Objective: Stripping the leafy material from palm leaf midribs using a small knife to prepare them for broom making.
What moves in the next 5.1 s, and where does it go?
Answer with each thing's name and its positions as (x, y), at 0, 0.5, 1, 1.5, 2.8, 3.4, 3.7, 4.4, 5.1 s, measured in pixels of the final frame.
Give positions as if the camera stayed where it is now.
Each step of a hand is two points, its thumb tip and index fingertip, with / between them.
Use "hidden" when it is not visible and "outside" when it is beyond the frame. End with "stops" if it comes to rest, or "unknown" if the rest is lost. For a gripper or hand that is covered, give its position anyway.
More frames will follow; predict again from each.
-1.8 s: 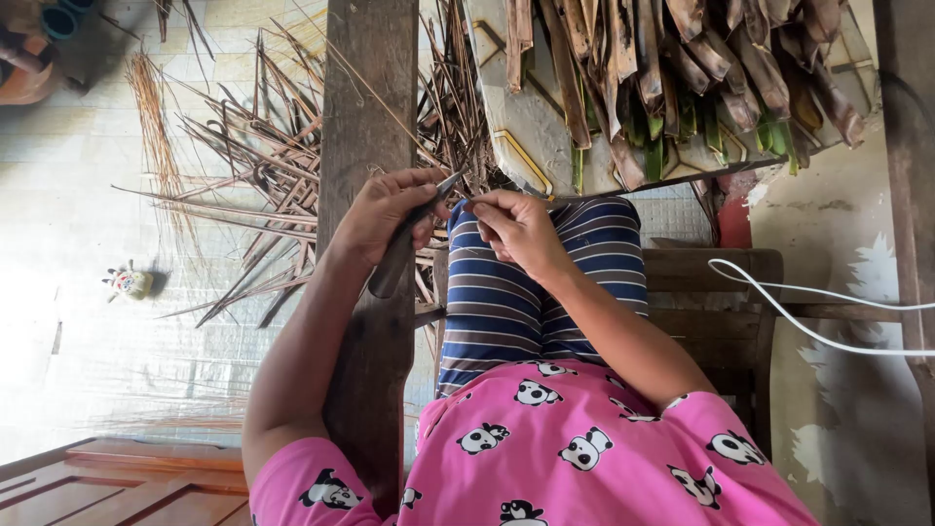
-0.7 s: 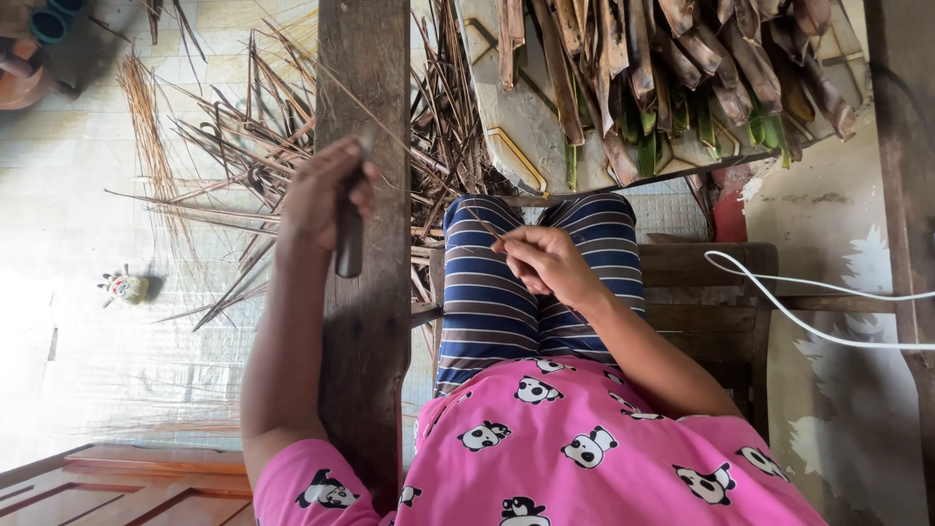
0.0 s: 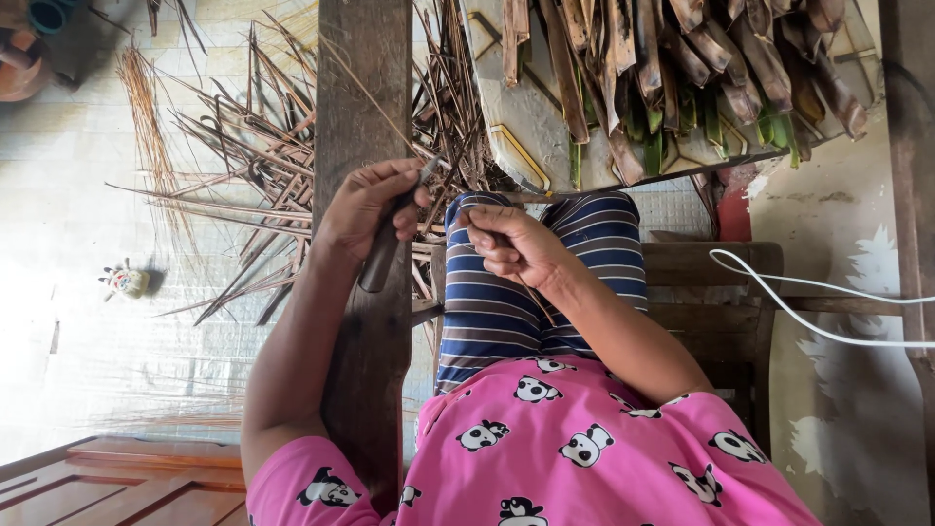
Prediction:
small knife with dark handle: (397, 216) (339, 184) (400, 218) (413, 215) (383, 205) (416, 224) (352, 192) (414, 217) (330, 182)
long thin palm midrib: (411, 146) (398, 176) (412, 122) (401, 127) (380, 129) (397, 120) (365, 142) (406, 110) (373, 149)
left hand: (413, 173)/(421, 166) (331, 135)/(336, 125) (418, 179)/(430, 167) (429, 182)/(433, 176) (387, 160)/(394, 152) (433, 190)/(439, 186) (351, 148)/(357, 145) (429, 183)/(437, 171) (318, 132)/(328, 124)
right hand: (472, 215)/(460, 222) (523, 268)/(511, 275) (490, 214)/(472, 219) (462, 205)/(451, 210) (471, 220)/(460, 232) (464, 202)/(451, 212) (460, 234)/(451, 245) (456, 183)/(447, 198) (474, 239)/(468, 255)

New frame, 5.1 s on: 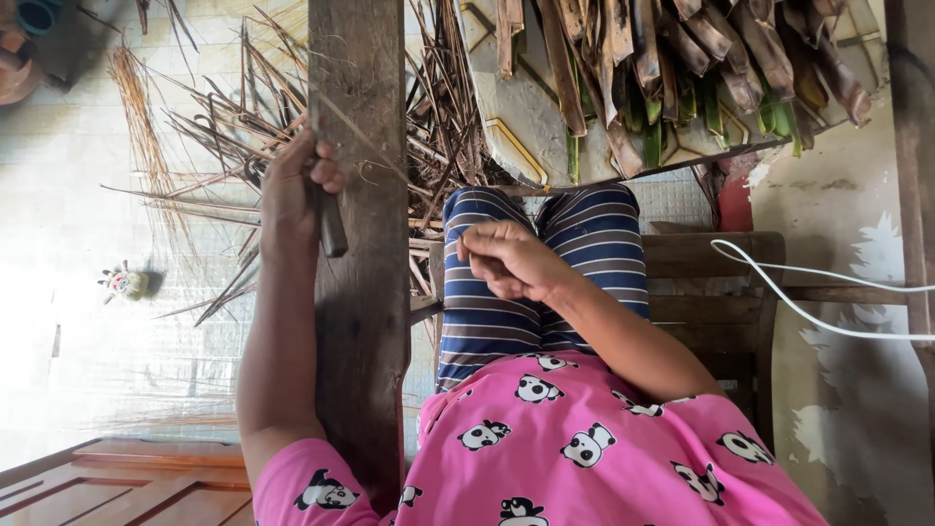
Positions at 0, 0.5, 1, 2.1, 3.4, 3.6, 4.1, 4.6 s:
small knife with dark handle: (323, 181) (393, 216) (347, 192) (343, 187) (337, 193) (401, 215) stops
long thin palm midrib: (365, 146) (392, 129) (363, 135) (362, 137) (369, 123) (387, 118) (388, 110) (386, 121)
left hand: (309, 131)/(319, 122) (410, 177)/(418, 168) (348, 141)/(357, 137) (338, 140)/(348, 129) (326, 130)/(345, 138) (413, 177)/(423, 164) (431, 178)/(437, 173) (422, 175)/(427, 173)
right hand: (470, 236)/(464, 253) (451, 193)/(445, 212) (477, 238)/(472, 258) (476, 234)/(464, 248) (476, 221)/(466, 238) (467, 204)/(452, 217) (457, 190)/(449, 210) (459, 198)/(448, 217)

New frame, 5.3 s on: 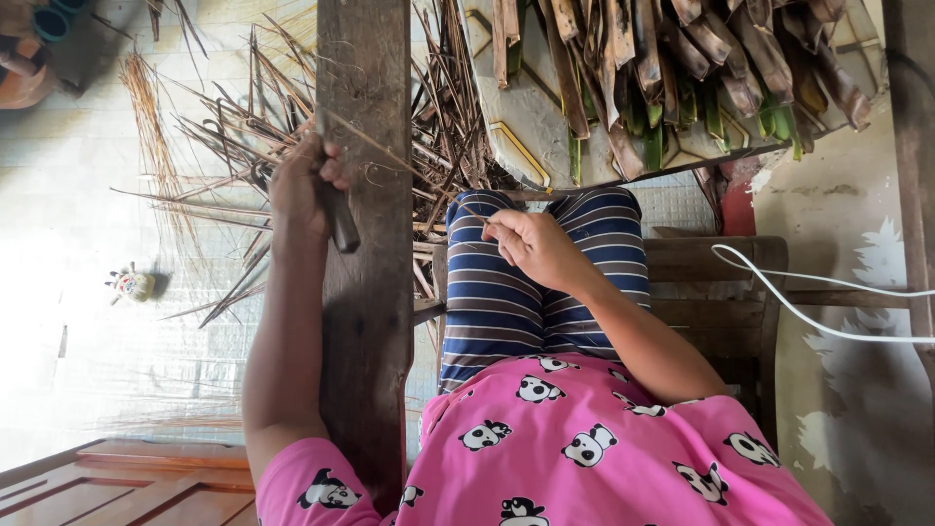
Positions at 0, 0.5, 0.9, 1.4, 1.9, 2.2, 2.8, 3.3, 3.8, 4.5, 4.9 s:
small knife with dark handle: (330, 180) (402, 217) (355, 192) (409, 216) (341, 192) (413, 221) (355, 193) (415, 224) (367, 198) (403, 211) (355, 169)
long thin palm midrib: (374, 146) (386, 125) (375, 120) (392, 124) (387, 126) (400, 118) (376, 138) (403, 109) (380, 129) (396, 131) (412, 155)
left hand: (316, 137)/(322, 141) (418, 175)/(424, 168) (344, 140)/(354, 130) (424, 179)/(432, 173) (332, 128)/(350, 146) (434, 185)/(444, 177) (351, 138)/(361, 134) (439, 187)/(452, 175) (365, 151)/(375, 133) (414, 169)/(422, 164) (359, 125)/(362, 126)
right hand: (491, 229)/(484, 244) (468, 200)/(466, 199) (474, 211)/(466, 230) (461, 189)/(452, 207) (488, 209)/(477, 229) (466, 182)/(460, 200) (481, 220)/(477, 239) (479, 183)/(473, 196) (484, 223)/(488, 235) (503, 227)/(495, 247) (564, 276)/(559, 297)

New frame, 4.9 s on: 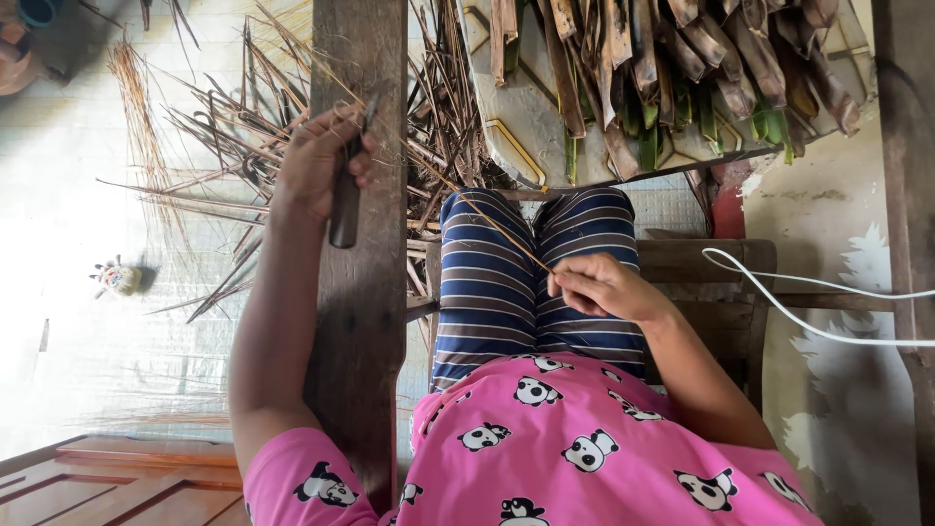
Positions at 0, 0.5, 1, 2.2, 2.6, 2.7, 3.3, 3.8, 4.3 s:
small knife with dark handle: (352, 164) (259, 82) (127, 33) (348, 163) (486, 232) (476, 218) (423, 191) (380, 172) (401, 185)
long thin palm midrib: (409, 150) (451, 184) (440, 199) (565, 158) (564, 126) (555, 101) (680, 96) (715, 96) (704, 116)
left hand: (357, 119)/(359, 120) (261, 25)/(275, 23) outside (384, 124)/(385, 126) (530, 230)/(535, 219) (512, 215)/(519, 212) (454, 190)/(457, 173) (417, 173)/(421, 158) (436, 186)/(436, 180)
right hand: (559, 274)/(554, 295) (640, 349)/(637, 366) (703, 389)/(693, 385) (588, 312)/(582, 306) (503, 250)/(501, 245) (490, 242)/(487, 238) (547, 149)/(554, 129) (591, 121)/(608, 111) (512, 161)/(509, 164)

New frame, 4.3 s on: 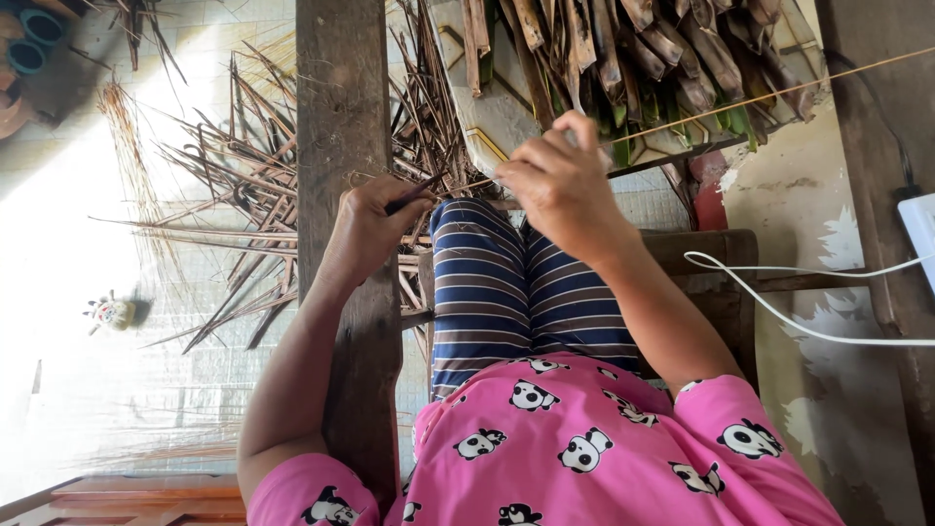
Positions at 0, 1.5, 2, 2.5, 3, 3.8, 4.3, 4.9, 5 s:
small knife with dark handle: (397, 205) (346, 189) (346, 184) (377, 202) (367, 198) (318, 184) (381, 202) (382, 206) (391, 211)
long thin palm midrib: (679, 121) (618, 133) (613, 133) (618, 128) (613, 136) (628, 136) (606, 142) (613, 144) (602, 145)
left hand: (431, 203)/(431, 197) (341, 147)/(346, 126) (333, 146)/(330, 120) (365, 156)/(372, 134) (349, 154)/(357, 133) (304, 149)/(302, 126) (371, 157)/(379, 142) (365, 157)/(378, 140) (386, 165)/(394, 144)
right hand: (502, 174)/(500, 178) (466, 135)/(459, 141) (460, 133)/(457, 140) (468, 128)/(466, 118) (457, 136)/(452, 139) (476, 132)/(476, 127) (454, 144)/(451, 146) (466, 135)/(462, 137) (455, 141)/(454, 143)

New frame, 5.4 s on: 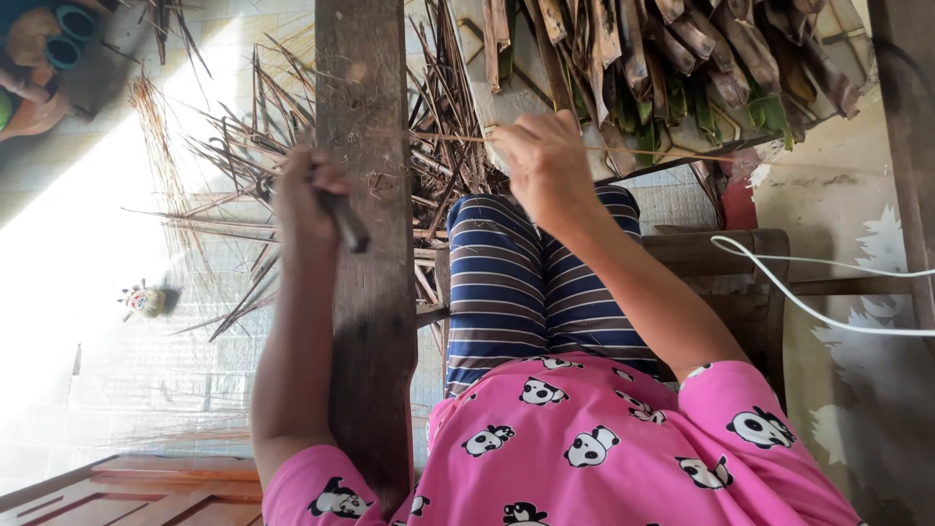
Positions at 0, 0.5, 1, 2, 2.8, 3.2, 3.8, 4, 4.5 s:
small knife with dark handle: (330, 193) (409, 214) (369, 204) (405, 211) (401, 208) (324, 184) (391, 209) (329, 185) (406, 212)
long thin palm midrib: (643, 150) (628, 153) (639, 157) (629, 161) (629, 167) (644, 165) (632, 170) (644, 169) (630, 170)
left hand: (313, 149)/(322, 146) (410, 169)/(419, 146) (351, 155)/(364, 138) (394, 167)/(403, 139) (385, 164)/(391, 134) (301, 150)/(301, 124) (375, 158)/(383, 129) (316, 146)/(319, 121) (397, 164)/(402, 138)
right hand: (500, 144)/(495, 149) (474, 147)/(469, 151) (483, 140)/(481, 145) (472, 146)/(468, 149) (469, 148)/(471, 156) (488, 142)/(485, 146) (473, 148)/(476, 157) (485, 143)/(487, 155) (475, 148)/(473, 157)

